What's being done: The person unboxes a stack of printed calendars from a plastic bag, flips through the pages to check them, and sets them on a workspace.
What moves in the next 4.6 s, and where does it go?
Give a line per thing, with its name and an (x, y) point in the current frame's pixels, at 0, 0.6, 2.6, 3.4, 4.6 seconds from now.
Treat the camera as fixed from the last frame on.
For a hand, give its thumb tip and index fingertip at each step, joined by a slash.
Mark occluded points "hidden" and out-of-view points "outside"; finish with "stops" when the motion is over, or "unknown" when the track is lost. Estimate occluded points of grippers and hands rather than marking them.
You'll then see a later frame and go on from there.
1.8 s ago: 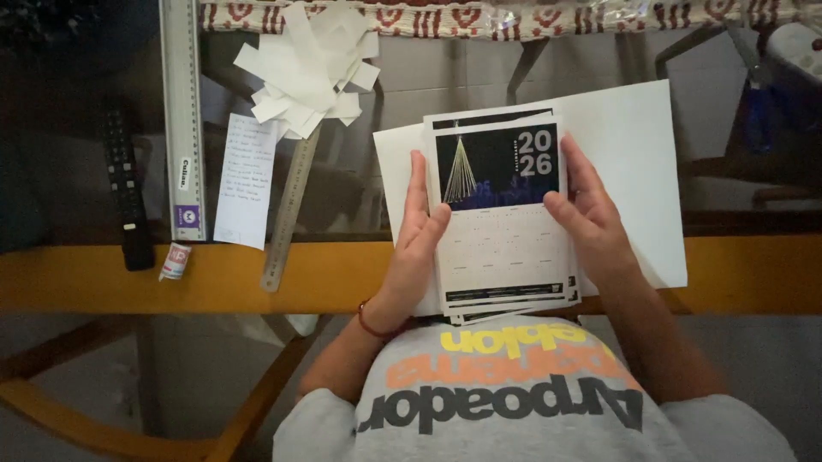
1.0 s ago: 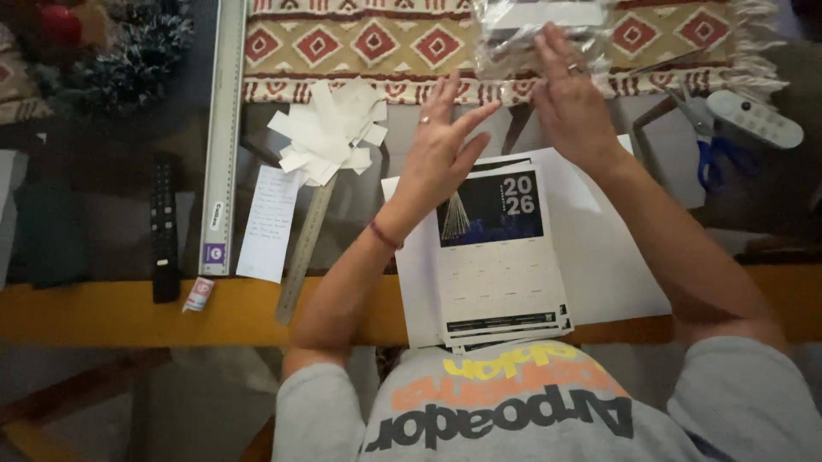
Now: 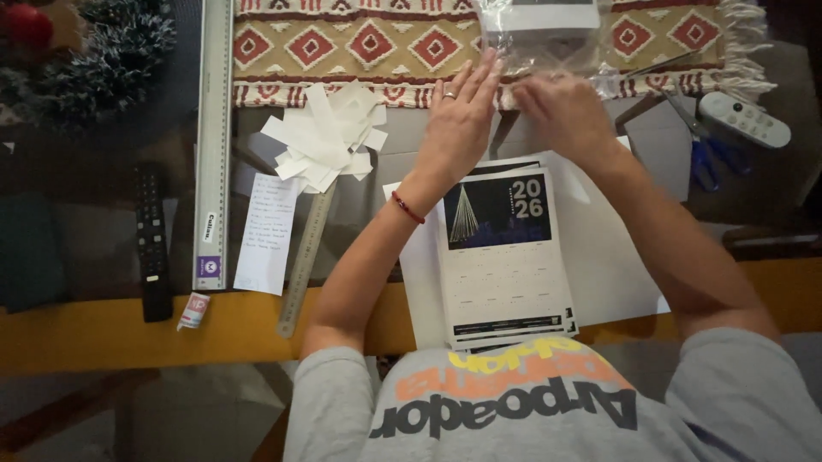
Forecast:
clear plastic bag: (545, 36) outside outside outside (521, 4)
thick stack of printed calendars: (550, 26) outside outside outside (521, 3)
left hand: (490, 105)/(502, 63) (485, 107)/(497, 64) (520, 113)/(536, 63) (531, 139)/(566, 110) (439, 1)/(450, 4)
right hand: (514, 90)/(518, 96) (538, 28)/outside (517, 23)/(528, 8) (533, 4)/outside (539, 76)/(519, 52)

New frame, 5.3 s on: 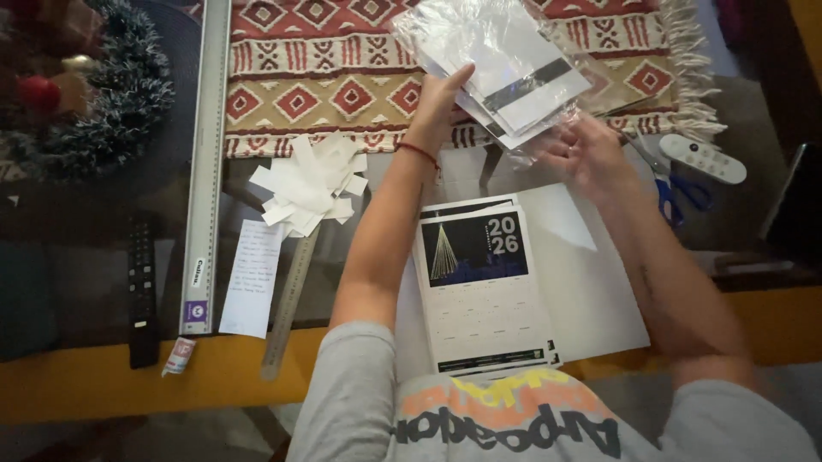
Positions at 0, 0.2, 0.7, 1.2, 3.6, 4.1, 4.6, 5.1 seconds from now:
clear plastic bag: (495, 71) (498, 63) (502, 54) (525, 36) hidden (448, 36) (339, 48) (339, 48)
thick stack of printed calendars: (498, 67) (500, 61) (506, 55) (531, 30) (689, 174) (726, 193) (634, 130) (499, 62)
left hand: (475, 67)/(476, 75) (479, 64)/(464, 65) (480, 57)/(443, 39) (487, 22)/outside unknown
right hand: (562, 119)/(558, 110) (574, 104)/(572, 95) (538, 77)/(528, 89) (565, 31)/(538, 21) (752, 224)/(757, 209) (794, 259)/(756, 244) (701, 165)/(710, 145) (557, 62)/(566, 45)

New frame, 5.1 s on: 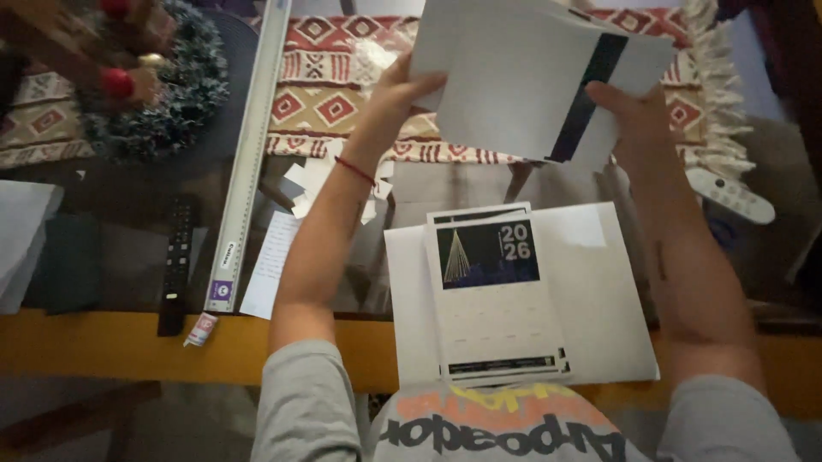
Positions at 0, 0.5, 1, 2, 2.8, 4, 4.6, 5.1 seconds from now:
thick stack of printed calendars: (533, 83) (506, 81) (521, 90) (520, 105) (530, 105) (521, 103) stops
left hand: (448, 81)/(446, 55) (440, 88)/(435, 70) (472, 119)/(451, 73) (459, 113)/(456, 84) (434, 63)/(464, 67) (429, 56)/(470, 57) (448, 56)/(478, 73) (436, 53)/(474, 59)
right hand: (589, 88)/(600, 72) (548, 90)/(567, 64) (564, 106)/(603, 63) (566, 130)/(570, 107) (574, 126)/(600, 84) (580, 122)/(603, 70) (581, 127)/(597, 88) (582, 134)/(595, 114)

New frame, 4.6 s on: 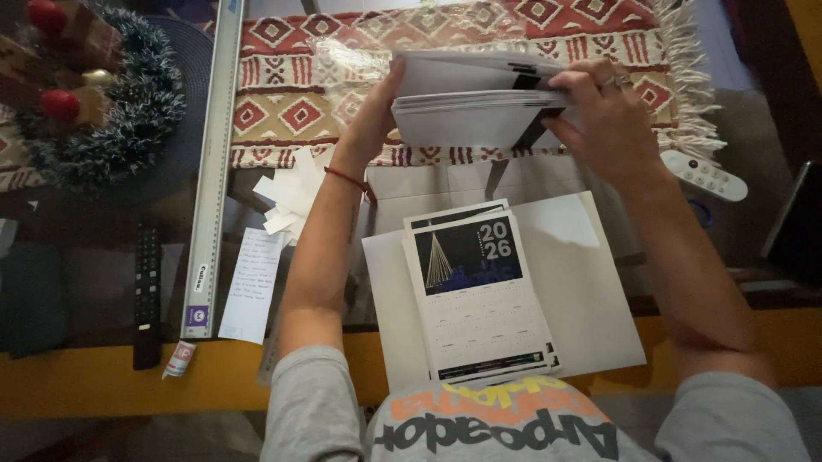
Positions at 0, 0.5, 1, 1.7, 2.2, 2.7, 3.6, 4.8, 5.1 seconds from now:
thick stack of printed calendars: (482, 103) (487, 100) (492, 104) (490, 109) (489, 109) (492, 108) (515, 102) (518, 286) (460, 341)
left hand: (402, 61)/(438, 74) (389, 58)/(432, 59) (435, 90)/(441, 83) (433, 96)/(438, 89) (432, 90)/(435, 81) (423, 126)/(424, 87) (438, 114)/(436, 96) outside/(462, 378) (404, 355)/(412, 297)
right hand: (548, 123)/(560, 83) (549, 130)/(561, 110) (548, 126)/(569, 109) (551, 132)/(552, 99) (550, 123)/(551, 91) (551, 99)/(588, 65) (566, 94)/(586, 57) (549, 281)/(552, 239) (497, 320)/(492, 277)

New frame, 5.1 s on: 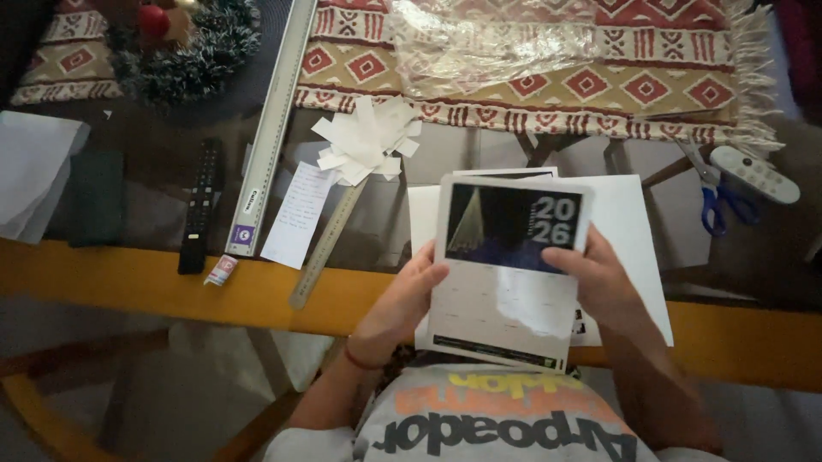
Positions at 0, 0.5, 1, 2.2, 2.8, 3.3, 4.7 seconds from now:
thick stack of printed calendars: (506, 273) (480, 286) (443, 272) (409, 266) (444, 260) (436, 261) (425, 261)
2026 calendar sheet: hidden hidden (534, 238) (521, 252) (521, 252) hidden hidden
2026 calendar sheet: hidden hidden hidden hidden (520, 242) (539, 243) (553, 237)
left hand: (456, 269)/(463, 230) (442, 270)/(449, 257) (404, 268)/(420, 257) (364, 270)/(390, 251) (404, 259)/(429, 249) (397, 258)/(422, 247) (383, 264)/(414, 253)
right hand: (544, 260)/(544, 221) (521, 267)/(514, 249) (574, 234)/(553, 234) (558, 223)/(582, 210) (528, 227)/(535, 257) (545, 232)/(540, 263) (544, 244)/(536, 230)

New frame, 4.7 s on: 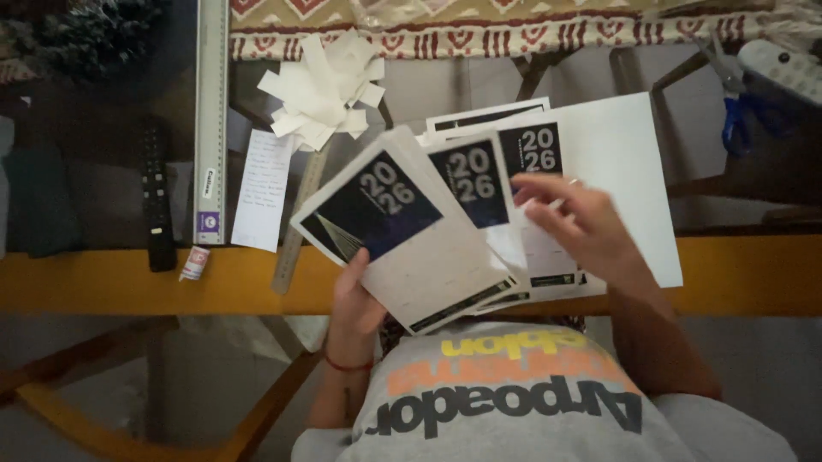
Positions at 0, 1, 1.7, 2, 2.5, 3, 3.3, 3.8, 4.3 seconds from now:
thick stack of printed calendars: (401, 235) (389, 233) (411, 243) (442, 250) (435, 260) (408, 245) (387, 239) (428, 240) (446, 255)
2026 calendar sheet: (478, 212) (493, 199) (497, 214) (497, 214) (497, 214) hidden hidden hidden hidden
2026 calendar sheet: hidden hidden hidden hidden (436, 287) (451, 276) (483, 251) (508, 237) (508, 237)
left hand: (355, 245)/(387, 228) (342, 241)/(367, 218) (366, 240)/(392, 223) (391, 242)/(416, 233) (407, 271)/(417, 245) (376, 255)/(392, 238) (353, 249)/(372, 234) (390, 250)/(401, 229) (421, 258)/(420, 227)
right hand: (526, 209)/(517, 191) (547, 183)/(554, 204) (536, 192)/(552, 151) (511, 222)/(468, 223) (508, 225)/(487, 233) (573, 187)/(550, 195) (556, 182)/(560, 156) (533, 202)/(539, 163) (518, 210)/(495, 220)

